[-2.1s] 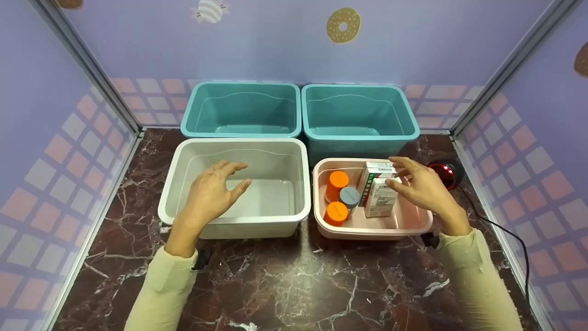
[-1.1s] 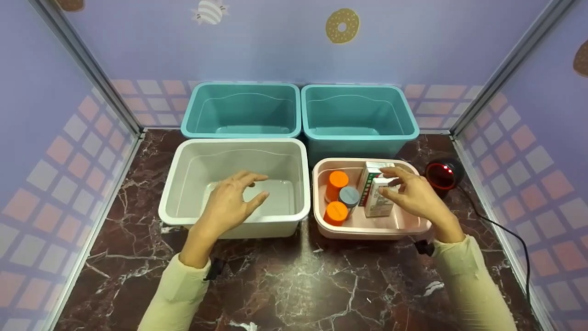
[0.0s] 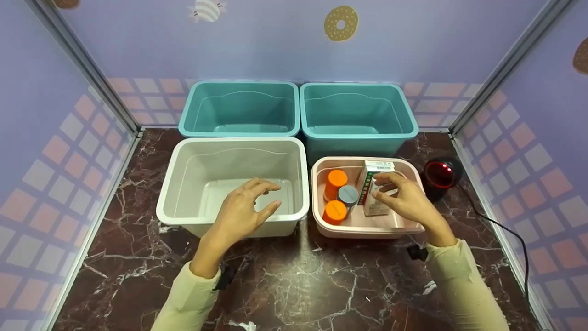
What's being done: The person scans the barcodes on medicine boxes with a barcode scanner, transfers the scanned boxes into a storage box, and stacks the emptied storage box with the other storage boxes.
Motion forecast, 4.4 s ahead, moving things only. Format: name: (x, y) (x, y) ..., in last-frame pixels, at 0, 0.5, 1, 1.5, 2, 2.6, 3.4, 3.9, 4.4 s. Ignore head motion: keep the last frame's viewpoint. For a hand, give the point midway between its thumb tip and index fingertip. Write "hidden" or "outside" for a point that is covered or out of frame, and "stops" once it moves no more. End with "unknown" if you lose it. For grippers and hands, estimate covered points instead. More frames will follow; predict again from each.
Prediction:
left hand: (278, 192) (284, 196) (291, 201) (303, 209) (314, 214) (325, 222) (335, 233) (335, 232) (335, 228)
right hand: (370, 183) (367, 185) (363, 186) (360, 189) (357, 190) (355, 191) stops

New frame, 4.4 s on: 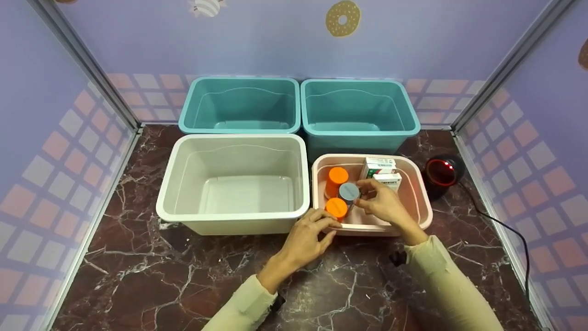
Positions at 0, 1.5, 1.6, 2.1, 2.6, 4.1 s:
gray-capped medicine bottle with white and orange label: (347, 196) (348, 196) (348, 196) (349, 195) (354, 194) (372, 183)
right hand: (351, 190) (347, 192) (347, 192) (348, 191) (352, 187) (375, 173)

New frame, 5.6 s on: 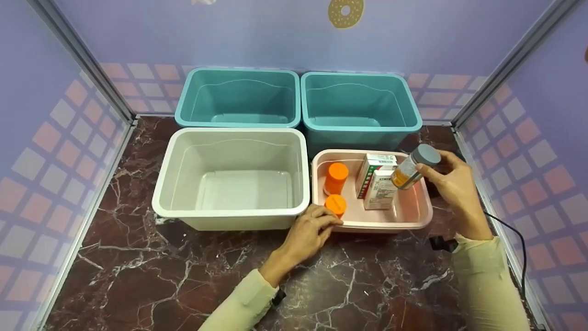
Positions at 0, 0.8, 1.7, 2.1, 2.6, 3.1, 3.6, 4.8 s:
gray-capped medicine bottle with white and orange label: (414, 166) (434, 161) (454, 162) (457, 166) (453, 172) (450, 175) (449, 178) (450, 183)
right hand: (419, 155) (440, 152) (460, 153) (464, 156) (459, 162) (456, 167) (455, 169) (460, 174)

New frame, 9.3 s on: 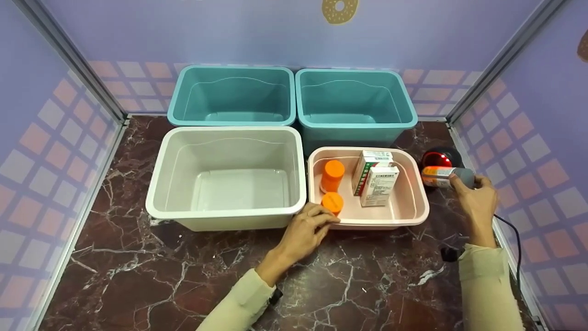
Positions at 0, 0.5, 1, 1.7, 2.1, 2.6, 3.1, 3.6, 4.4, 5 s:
gray-capped medicine bottle with white and orange label: (447, 177) (446, 180) (446, 180) (447, 181) (447, 180) (447, 181) (447, 179) (446, 172) (444, 158) (438, 150)
right hand: (457, 173) (455, 174) (457, 174) (457, 175) (457, 176) (457, 177) (457, 173) (457, 167) (456, 153) (449, 144)

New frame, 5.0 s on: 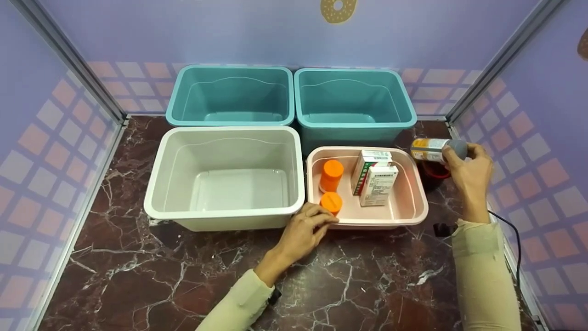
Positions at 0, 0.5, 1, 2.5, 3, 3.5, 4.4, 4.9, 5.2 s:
gray-capped medicine bottle with white and orange label: (437, 150) (428, 141) (426, 131) (406, 110) (400, 110) (393, 110) (386, 110) (383, 111) hidden
right hand: (448, 143) (438, 134) (436, 124) (415, 103) (409, 100) (400, 101) (392, 100) stops

